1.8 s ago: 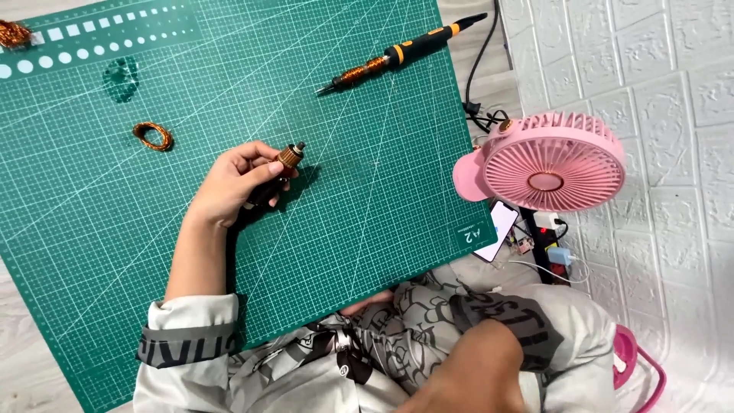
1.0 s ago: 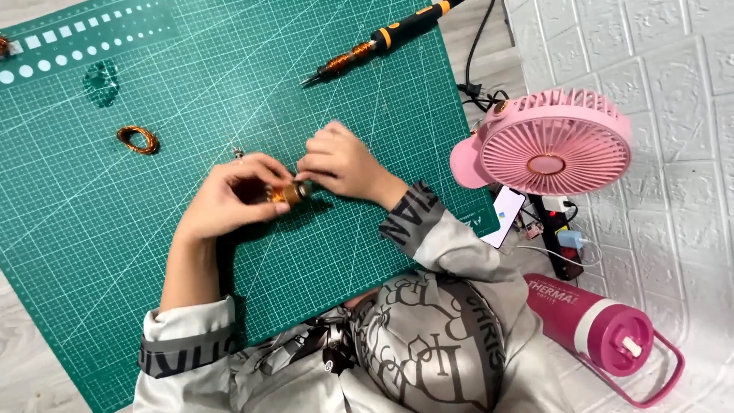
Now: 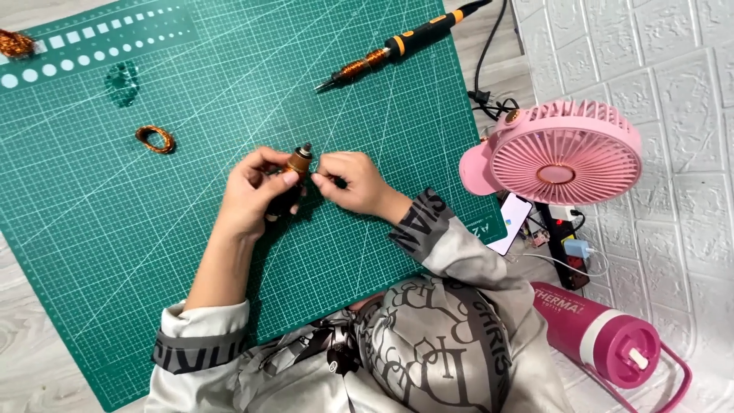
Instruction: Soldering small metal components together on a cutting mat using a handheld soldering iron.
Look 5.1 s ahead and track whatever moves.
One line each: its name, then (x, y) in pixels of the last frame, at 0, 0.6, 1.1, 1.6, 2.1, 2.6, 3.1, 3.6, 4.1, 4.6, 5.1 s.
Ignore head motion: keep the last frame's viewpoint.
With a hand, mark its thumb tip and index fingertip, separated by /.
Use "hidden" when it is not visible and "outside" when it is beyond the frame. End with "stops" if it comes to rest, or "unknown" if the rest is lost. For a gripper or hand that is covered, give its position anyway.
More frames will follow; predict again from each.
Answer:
copper-wound motor armature: (284, 190) (281, 199) (297, 204) (278, 175) (284, 186) (267, 171) (267, 170) (288, 200) (302, 187) (279, 170) (280, 171)
left hand: (296, 175)/(291, 160) (308, 205)/(299, 183) (318, 216)/(304, 193) (305, 170)/(288, 153) (304, 184)/(289, 161) (302, 180)/(278, 151) (297, 163)/(268, 149) (315, 215)/(307, 191) (321, 191)/(309, 166) (308, 170)/(287, 152) (286, 156)/(277, 146)
right hand: (313, 176)/(329, 185) (314, 177)/(317, 182) (310, 185)/(315, 187) (306, 173)/(303, 170) (314, 164)/(313, 166) (316, 171)/(322, 175) (310, 190)/(318, 195) (314, 180)/(319, 181) (312, 176)/(313, 172) (313, 166)/(308, 162) (343, 203)/(329, 164)

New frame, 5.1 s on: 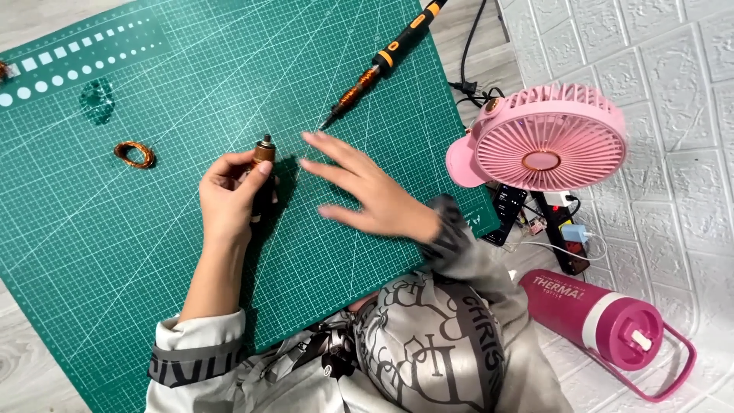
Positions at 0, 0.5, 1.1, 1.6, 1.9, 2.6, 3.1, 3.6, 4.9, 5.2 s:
smartphone with lit screen: (503, 215) (503, 215) (503, 215) (503, 215) (507, 209) (507, 207) (506, 209) (512, 204) (647, 225) (643, 222)
right hand: (320, 210)/(304, 172) (527, 230)/(532, 227) (510, 219)/(517, 205) (524, 228)/(535, 219) (511, 228)/(521, 220) (509, 225)/(514, 220) (504, 224)/(514, 221) (487, 214)/(523, 215) (556, 244)/(658, 282) (552, 237)/(652, 272)

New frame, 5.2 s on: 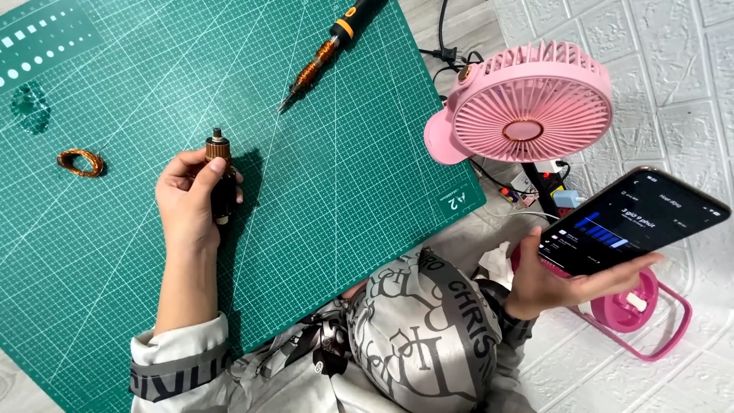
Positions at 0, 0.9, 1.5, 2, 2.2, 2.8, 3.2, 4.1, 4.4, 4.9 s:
smartphone with lit screen: (628, 225) (563, 197) (482, 197) stops
right hand: (539, 219)/(644, 252) (502, 198)/(575, 212) (468, 212)/(503, 206) (483, 214)/(498, 203) (479, 210)/(489, 195) (503, 220)/(512, 206) (586, 241)/(588, 234) (240, 176)/(230, 111) (547, 215)/(528, 226) (487, 186)/(488, 171)

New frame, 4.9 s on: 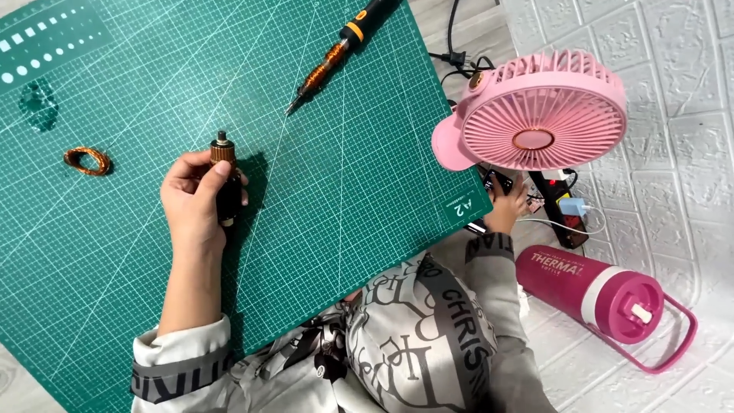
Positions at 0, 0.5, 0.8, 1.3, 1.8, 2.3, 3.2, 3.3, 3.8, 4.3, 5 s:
copper-wound motor armature: (226, 185) (228, 185) (228, 184) (228, 185) (230, 184) (230, 185) (235, 183) (235, 182) (231, 180) (229, 182) (240, 173)
smartphone with lit screen: (493, 190) (490, 202) (490, 202) (493, 198) (491, 201) (495, 205) stops
left hand: (223, 161)/(217, 156) (224, 162)/(219, 157) (225, 162)/(220, 156) (224, 162)/(218, 157) (227, 161)/(220, 156) (226, 160)/(220, 156) (235, 166)/(227, 154) (237, 169)/(226, 153) (248, 180)/(224, 143) (263, 187)/(233, 148) (252, 180)/(240, 148)
right hand: (489, 192)/(490, 178) (484, 225)/(502, 220) (484, 222)/(496, 218) (475, 215)/(502, 204) (483, 226)/(502, 205) (558, 220)/(550, 213) (251, 173)/(238, 141) (251, 171)/(238, 140) (248, 163)/(239, 146) (247, 165)/(248, 152) (240, 165)/(240, 150)

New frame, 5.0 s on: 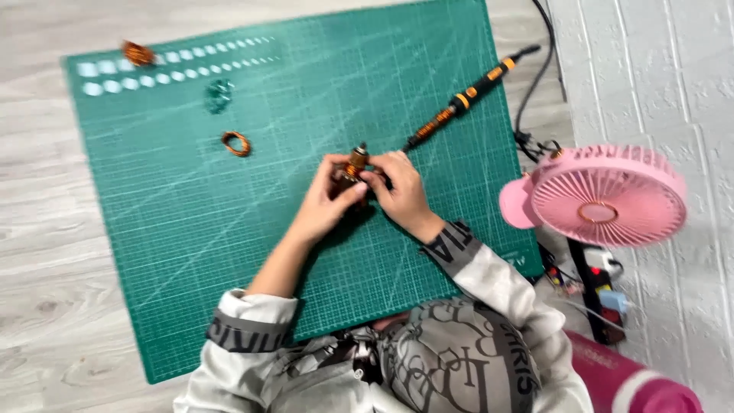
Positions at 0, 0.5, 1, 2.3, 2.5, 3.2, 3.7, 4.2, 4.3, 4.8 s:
copper-wound motor armature: (349, 180) (336, 184) (338, 183) (335, 176) (335, 174) (342, 176) (339, 174) (325, 168) (313, 164) (257, 146)
black and orange soldering iron: (461, 102) (461, 102) (461, 102) (461, 102) (461, 102) (461, 102) (461, 102) (461, 102) (461, 102) (423, 114)
left hand: (358, 187)/(353, 162) (354, 190)/(341, 167) (367, 189)/(349, 164) (357, 192)/(344, 160) (354, 186)/(342, 157) (357, 186)/(342, 153) (350, 178)/(339, 152) (332, 162)/(324, 150) (317, 155)/(309, 145) (248, 132)/(247, 129)
right hand: (361, 172)/(362, 161) (347, 179)/(351, 177) (355, 173)/(358, 179) (359, 169)/(366, 183) (356, 170)/(366, 184) (356, 166)/(362, 177) (357, 164)/(360, 168) (374, 154)/(366, 135) (397, 137)/(391, 103) (393, 125)/(403, 101)

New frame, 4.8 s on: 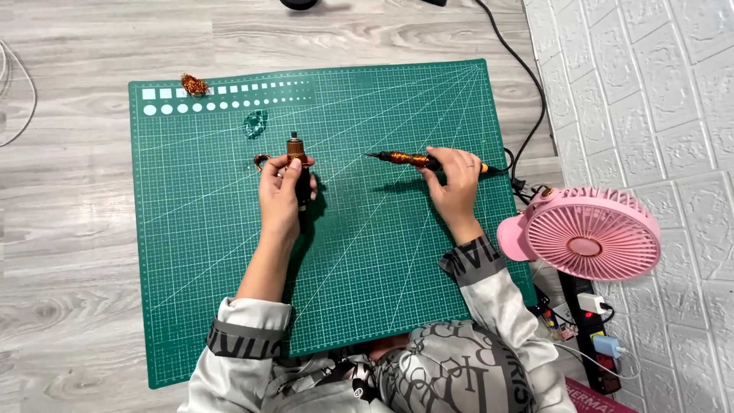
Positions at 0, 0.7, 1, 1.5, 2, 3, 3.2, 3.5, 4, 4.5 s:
copper-wound motor armature: (299, 173) (279, 167) (258, 164) (245, 174) (235, 178) (378, 242) (392, 248) (345, 228) (197, 188) (181, 181)
black and orange soldering iron: (438, 162) (447, 171) (438, 167) (423, 179) (424, 181) (429, 154) (431, 155) (432, 157) (405, 176) (415, 181)
left hand: (295, 161)/(293, 159) (279, 156)/(268, 154) (263, 154)/(248, 152) (260, 159)/(234, 156) (245, 163)/(221, 160) (393, 242)/(382, 223) (411, 255)/(405, 234) (368, 228)/(349, 210) (204, 169)/(173, 167) (182, 165)/(157, 164)
right hand: (415, 165)/(425, 147) (425, 170)/(431, 159) (419, 168)/(420, 157) (400, 187)/(397, 176) (401, 188)/(396, 176) (421, 164)/(433, 147) (422, 163)/(434, 145) (428, 168)/(439, 154) (402, 182)/(406, 162) (402, 187)/(407, 162)

